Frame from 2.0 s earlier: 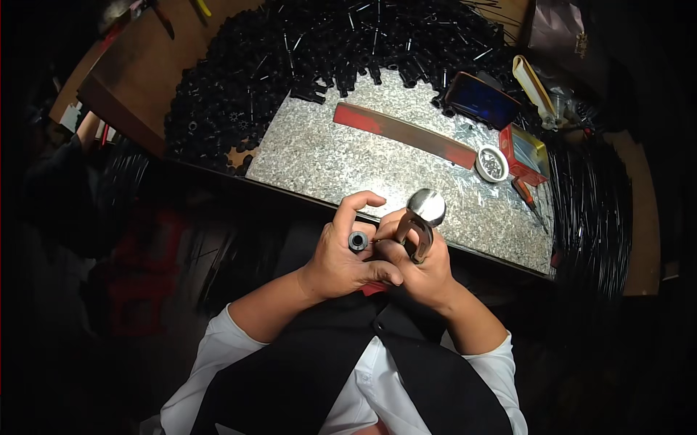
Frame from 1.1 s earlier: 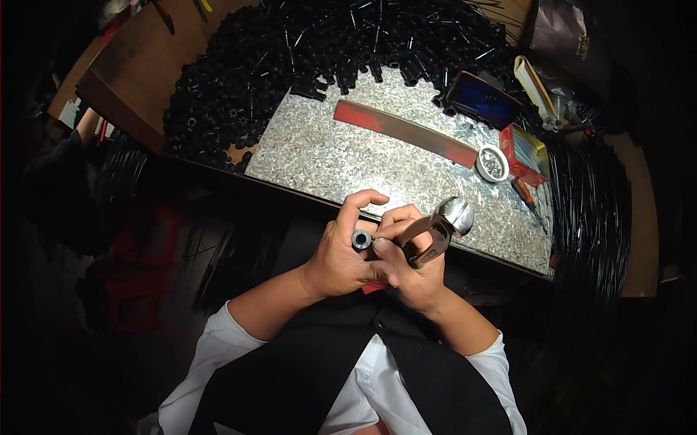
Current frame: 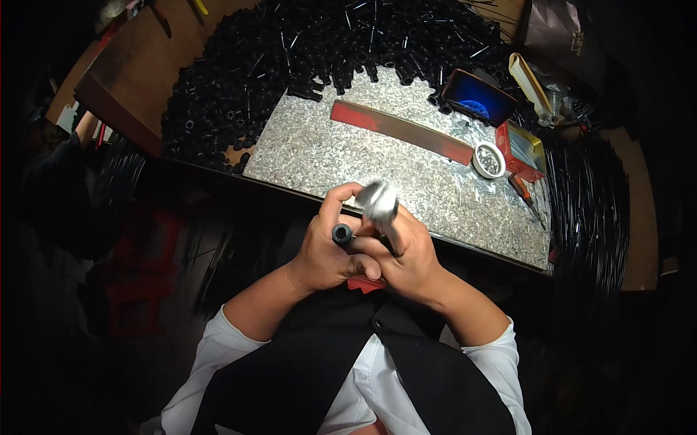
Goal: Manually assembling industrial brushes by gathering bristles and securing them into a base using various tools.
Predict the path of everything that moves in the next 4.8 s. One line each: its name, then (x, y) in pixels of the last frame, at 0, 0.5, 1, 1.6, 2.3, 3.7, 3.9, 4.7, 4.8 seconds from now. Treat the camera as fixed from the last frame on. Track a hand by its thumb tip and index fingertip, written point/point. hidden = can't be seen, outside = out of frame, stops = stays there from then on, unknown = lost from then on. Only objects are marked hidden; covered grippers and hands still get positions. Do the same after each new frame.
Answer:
green-handled pincers: (383, 223) (402, 243) (403, 241) (405, 245) (410, 243) (428, 189) (427, 188) (438, 194) (438, 194)
black rib assembly with plastic hub: (342, 234) (316, 224) (333, 226) (338, 226) (330, 222) (45, 198) (52, 185) hidden hidden
left hand: (390, 292)/(371, 195) (355, 265)/(344, 186) (380, 266)/(361, 194) (389, 253)/(361, 196) (376, 259)/(353, 191) unknown
right hand: (357, 247)/(363, 229) (422, 269)/(399, 218) (426, 241)/(403, 210) (431, 254)/(406, 215) (438, 253)/(411, 213) (427, 210)/(437, 168) (429, 210)/(442, 174) (549, 256)/(564, 251) (552, 255)/(563, 251)

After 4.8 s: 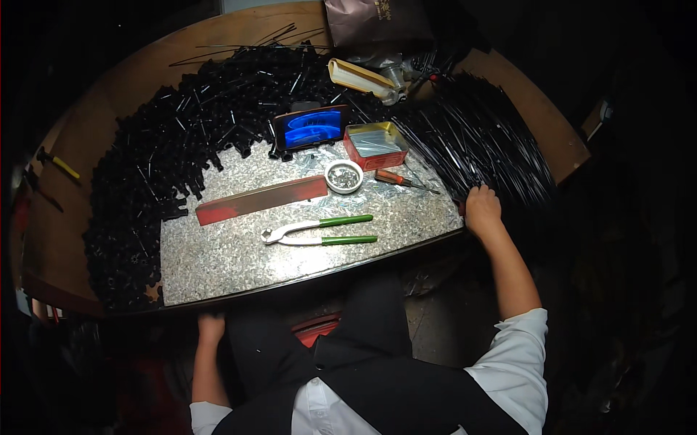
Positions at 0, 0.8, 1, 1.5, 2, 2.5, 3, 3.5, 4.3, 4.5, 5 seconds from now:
bundle of thin black ribs: hidden hidden (474, 153) (487, 106) (492, 61) (279, 184) (247, 202) (224, 236) (178, 251) (176, 254) (159, 259)
left hand: (224, 313)/(214, 302) (240, 306)/(227, 296) (243, 306)/(227, 296) (252, 315)/(233, 301) (265, 321)/(256, 297) (279, 268)/(195, 192) (240, 254)/(175, 210) (239, 296)/(165, 223) (198, 231)/(192, 214) (144, 222)/(146, 213) (96, 228)/(102, 221)
right hand: (469, 207)/(476, 196) (483, 181)/(486, 179) (491, 181)/(492, 181) (514, 128)/(519, 125) (511, 89)/(512, 98) (364, 194)/(356, 179) (322, 207)/(316, 187) (295, 238)/(287, 216) (265, 284)/(220, 232) (292, 294)/(257, 247) (400, 241)/(390, 246)

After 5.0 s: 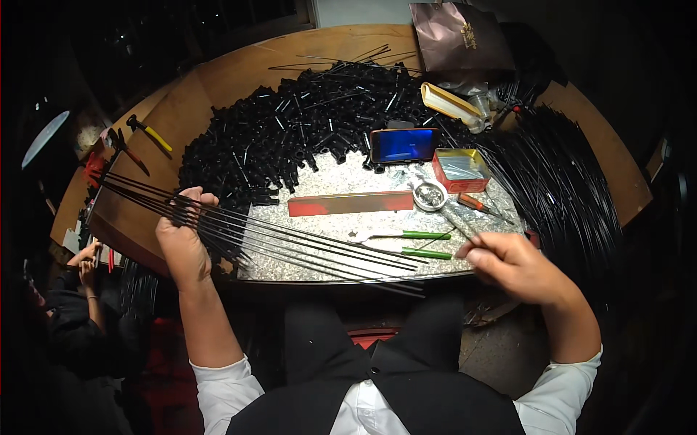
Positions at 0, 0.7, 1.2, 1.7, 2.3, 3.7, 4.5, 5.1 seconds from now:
green-handled pincers: (401, 243) (401, 243) (401, 243) (389, 238) (430, 236) stops
bundle of thin black ribs: (248, 234) (260, 226) (295, 206) (269, 215) (265, 239) (263, 231) (294, 234) (296, 184)
single thin black rib: hidden hidden hidden hidden hidden (564, 169) (333, 224) hidden
left hand: (193, 193)/(199, 189) (306, 232)/(307, 223) (335, 244)/(341, 219) (307, 227)/(311, 213) (282, 224)/(281, 220) (291, 226)/(294, 217) (328, 235)/(330, 203) (316, 165)/(323, 151)
right hand: (472, 256)/(463, 260) (311, 179)/(306, 175) (275, 121)/(272, 141) (388, 253)/(387, 229) (495, 210)/(500, 208) (591, 183)/(591, 194) (356, 249)/(344, 205) (386, 279)/(373, 283)

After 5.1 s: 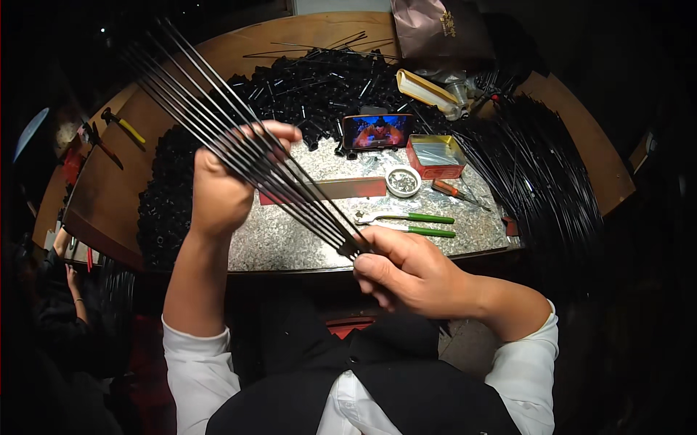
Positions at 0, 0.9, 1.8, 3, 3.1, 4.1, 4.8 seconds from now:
bundle of thin black ribs: (261, 169) (319, 240) (322, 226) stops
left hand: (282, 149)/(290, 134) (336, 302)/(341, 251) (341, 281)/(338, 237) (341, 283)/(331, 229) (340, 283)/(332, 229) (323, 260)/(332, 231) (320, 258)/(334, 232)
right hand: (356, 265)/(344, 270) (345, 297)/(344, 291) (434, 153)/(437, 147) (361, 174)/(353, 169) (361, 174)/(353, 169) (360, 173)/(348, 165) (357, 172)/(345, 163)

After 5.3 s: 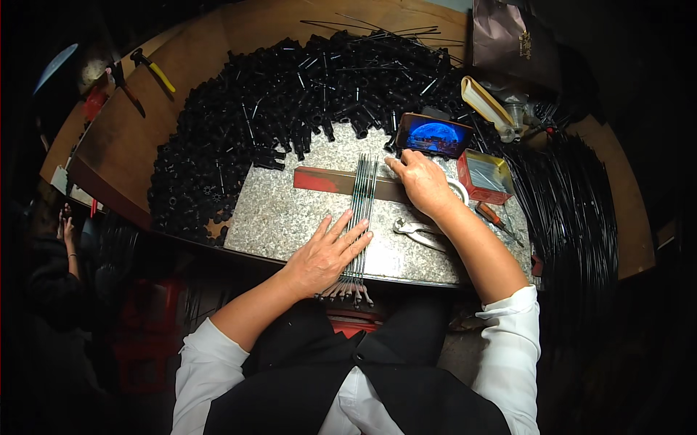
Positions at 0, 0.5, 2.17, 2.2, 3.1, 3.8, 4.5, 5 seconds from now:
thin metal wire: hidden hidden hidden hidden (493, 161) (389, 163) stops
right hand: (404, 173)/(390, 159) (404, 170)/(391, 158) (501, 168)/(500, 166) (497, 165)/(496, 163) (498, 169)/(499, 167) (407, 174)/(404, 169) (405, 171)/(404, 167) (404, 170)/(396, 160)

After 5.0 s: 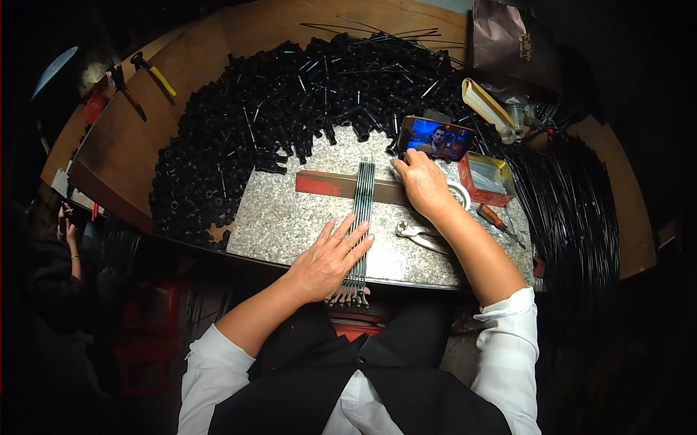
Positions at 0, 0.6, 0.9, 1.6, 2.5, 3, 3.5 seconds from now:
right hand: (406, 173)/(398, 163) (403, 171)/(392, 158) (403, 170)/(392, 157) (401, 168)/(388, 155) stops

